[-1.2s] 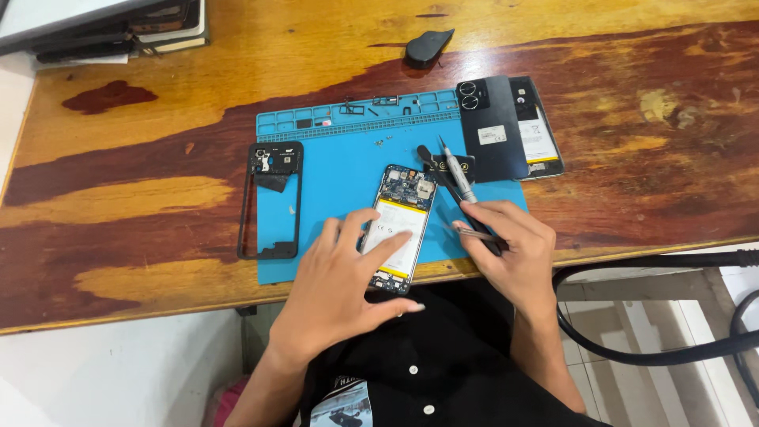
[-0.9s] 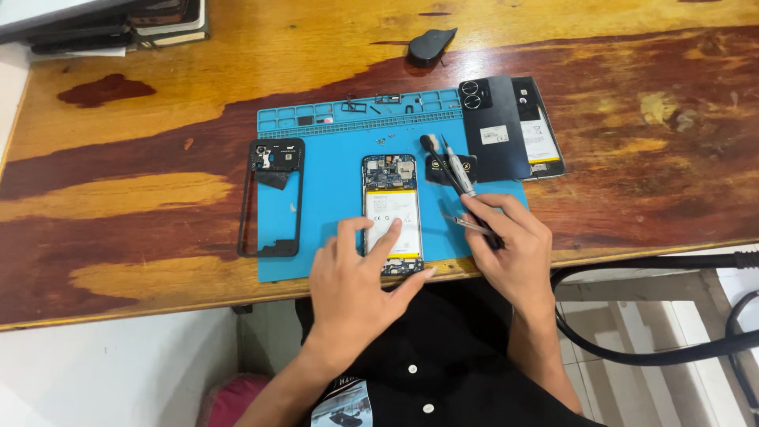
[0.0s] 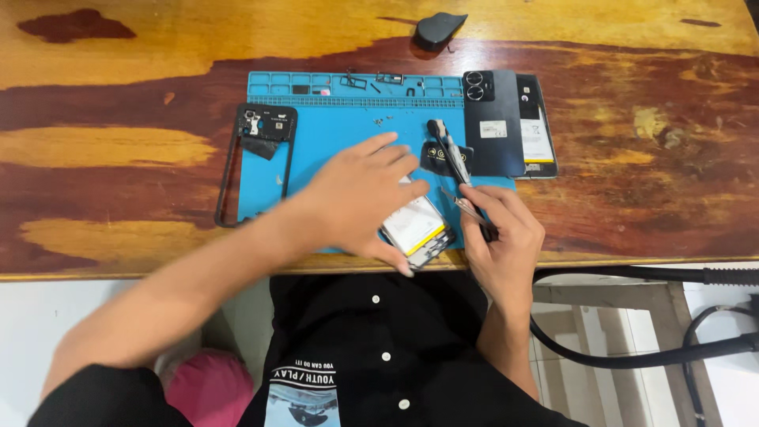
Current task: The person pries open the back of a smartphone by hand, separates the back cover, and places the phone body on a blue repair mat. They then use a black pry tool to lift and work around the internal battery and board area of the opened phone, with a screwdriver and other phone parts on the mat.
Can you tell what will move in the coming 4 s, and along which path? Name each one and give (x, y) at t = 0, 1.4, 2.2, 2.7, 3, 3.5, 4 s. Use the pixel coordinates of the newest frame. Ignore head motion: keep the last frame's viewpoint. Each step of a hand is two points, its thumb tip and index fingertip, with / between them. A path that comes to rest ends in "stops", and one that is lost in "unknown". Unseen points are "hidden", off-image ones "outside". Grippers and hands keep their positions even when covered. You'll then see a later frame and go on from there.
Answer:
opened phone body with white battery: (406, 217) (368, 217) (370, 218) (368, 218) stops
thin metal pry tool: (471, 211) (457, 211) (449, 215) (448, 220) (449, 220) (463, 226) hidden
black-handled brush: (461, 179) (438, 183) (438, 183) (438, 183) (438, 183) (438, 183) (462, 183)
left hand: (405, 277)/(420, 186) (404, 248)/(367, 191) (401, 250)/(365, 194) (399, 250)/(364, 195) (417, 260)/(412, 201) (422, 257)/(413, 202) (421, 253)/(409, 204)
right hand: (467, 206)/(467, 186) (461, 200)/(484, 214) (448, 210)/(476, 221) (449, 214)/(471, 227) (451, 211)/(467, 225) (441, 231)/(467, 229) (495, 214)/(495, 224)

